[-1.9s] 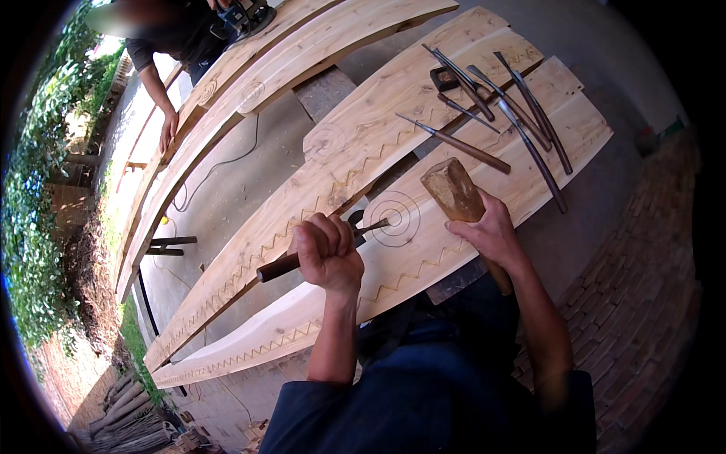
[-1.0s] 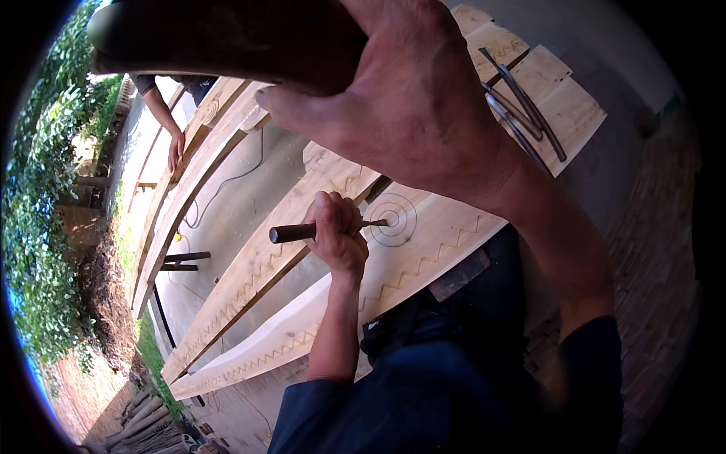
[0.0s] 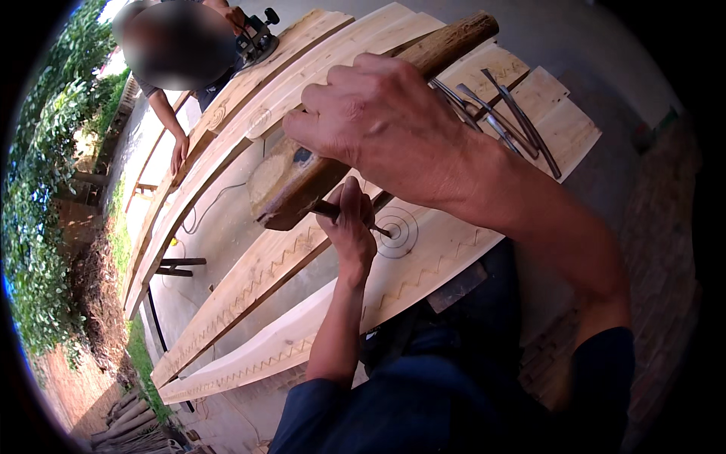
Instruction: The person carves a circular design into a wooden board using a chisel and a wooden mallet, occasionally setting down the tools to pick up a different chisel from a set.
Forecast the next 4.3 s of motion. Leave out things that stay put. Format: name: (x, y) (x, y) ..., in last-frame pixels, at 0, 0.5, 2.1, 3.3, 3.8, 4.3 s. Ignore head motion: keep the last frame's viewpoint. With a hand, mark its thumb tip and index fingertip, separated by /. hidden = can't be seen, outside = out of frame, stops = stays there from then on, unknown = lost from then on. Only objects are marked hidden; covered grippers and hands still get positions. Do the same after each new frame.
wooden mallet: (357, 131) (353, 96) (348, 119) (453, 218) (452, 223) (450, 223)
chisel with dark brown handle: (344, 217) (339, 223) (345, 210) (281, 247) (393, 286) (482, 227)
left hand: (350, 177)/(358, 207) (341, 190)/(354, 218) (359, 176)/(365, 211) (273, 215)/(299, 243) (433, 276)/(409, 275) (505, 302)/(528, 283)
right hand: (337, 130)/(313, 111) (396, 128)/(382, 84) (346, 90)/(325, 72) (454, 235)/(464, 192) (451, 239)/(461, 206) (483, 229)/(479, 237)

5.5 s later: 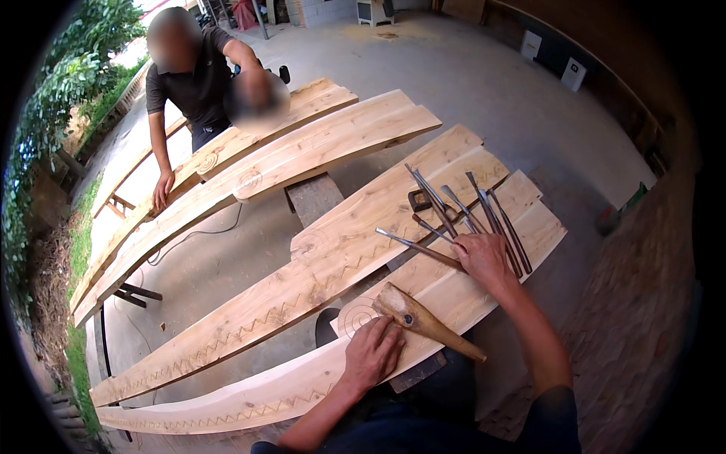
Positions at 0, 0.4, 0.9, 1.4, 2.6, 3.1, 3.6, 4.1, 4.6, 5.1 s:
wooden mallet: (422, 319) (422, 319) (422, 319) (422, 319) (413, 315) (413, 315) (402, 279) (320, 245) (345, 252) (343, 247)
chisel with dark brown handle: (482, 244) (455, 248) hidden hidden (507, 239) stops
chisel with long light brown handle: (424, 251) (437, 240) (465, 208) (434, 167) (294, 312) (298, 310) (320, 291) (322, 290) (331, 301) (321, 295)
left hand: (402, 342)/(401, 327) (403, 341)/(402, 327) (403, 341)/(401, 328) (406, 345)/(406, 334) (313, 308)/(309, 308) (316, 306)/(314, 306) (345, 299)/(336, 294) (347, 299)/(335, 285) (329, 276)/(330, 274) (323, 263)/(326, 290)
right hand: (458, 246)/(463, 244) (457, 253)/(464, 250) (483, 207)/(488, 203) (433, 145)/(438, 149) (408, 331)/(420, 290) (410, 331)/(420, 290) (405, 268)/(393, 254) (314, 240)/(302, 216) (316, 253)/(290, 229) (315, 235)/(301, 211)

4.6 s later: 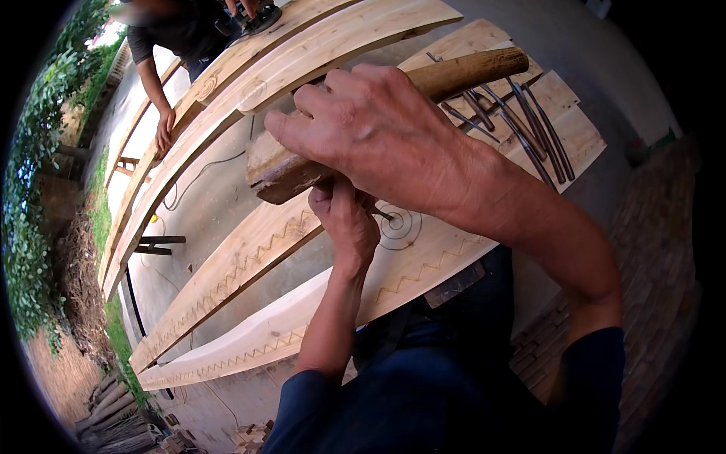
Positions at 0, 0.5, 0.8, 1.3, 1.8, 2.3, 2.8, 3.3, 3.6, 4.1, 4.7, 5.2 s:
wooden mallet: (363, 125) (359, 112) (319, 40) (384, 98) (386, 93) (404, 99) (387, 34) (495, 34) (533, 39) (480, 134) (530, 53) (428, 75)
chisel with long light brown handle: (352, 199) (339, 193) (351, 179) (352, 177) (355, 176) (364, 177) (375, 176) (386, 181) (392, 180) (377, 173) (393, 174) (389, 171)
left hand: (347, 169)/(349, 168) (338, 154)/(345, 188) (361, 142)/(363, 176) (361, 136)/(358, 175) (371, 137)/(363, 177) (382, 142)/(373, 174) (401, 146)/(382, 185) (415, 155)/(396, 192) (413, 157)/(395, 193) (402, 143)/(390, 181) (420, 147)/(409, 189) (413, 143)/(404, 187)
right hand: (328, 138)/(291, 112) (323, 114)/(300, 82) (338, 92)/(306, 45) (369, 83)/(344, 54) (399, 82)/(344, 48) (404, 86)/(368, 68) (415, 61)/outside (436, 86)/(419, 34) (456, 79)/(447, 22) (479, 151)/(479, 97) (465, 107)/(482, 41) (446, 94)/(442, 22)

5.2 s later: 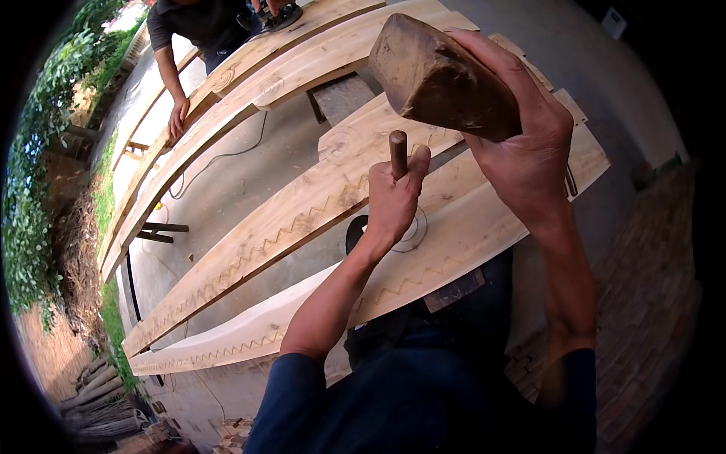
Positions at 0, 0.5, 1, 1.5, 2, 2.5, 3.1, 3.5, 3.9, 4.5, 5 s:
wooden mallet: (448, 85) (450, 109) (442, 119) (435, 104) (477, 186) (474, 204) stops
chisel with dark brown handle: (568, 154) (568, 154) (568, 154) (568, 154) (568, 154) (568, 154) (568, 154) (568, 154) (568, 154) (568, 154) (559, 141)
chisel with long light brown handle: (400, 174) (405, 174) (387, 187) (379, 186) (399, 209) (453, 216) (532, 167) (524, 156) (522, 165) stops
left hand: (425, 149)/(413, 190) (431, 162)/(414, 197) (412, 166)/(402, 199) (400, 158)/(398, 198) (437, 182)/(408, 205) (460, 238)/(486, 221) (464, 243)/(481, 222) (446, 258)/(462, 240) stops
right hand: (461, 103)/(464, 37) (465, 113)/(438, 60) (449, 114)/(412, 79) (444, 109)/(416, 60) (474, 193)/(477, 157) (501, 228)/(494, 230) (535, 186)/(536, 200) (530, 175)/(535, 184) (541, 179)/(549, 184) (542, 189)/(551, 188) (556, 161)/(561, 165)

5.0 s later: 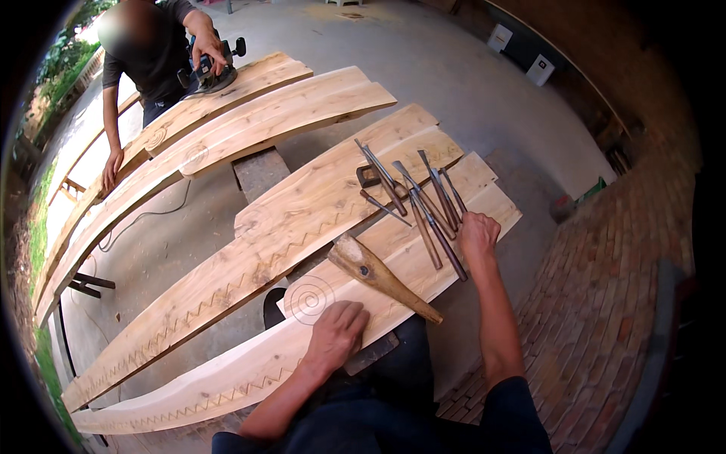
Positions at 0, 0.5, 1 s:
chisel with dark brown handle: (462, 207) (458, 208) (425, 190)
right hand: (462, 223)/(467, 225) (461, 222)/(468, 222) (443, 206)/(448, 206)

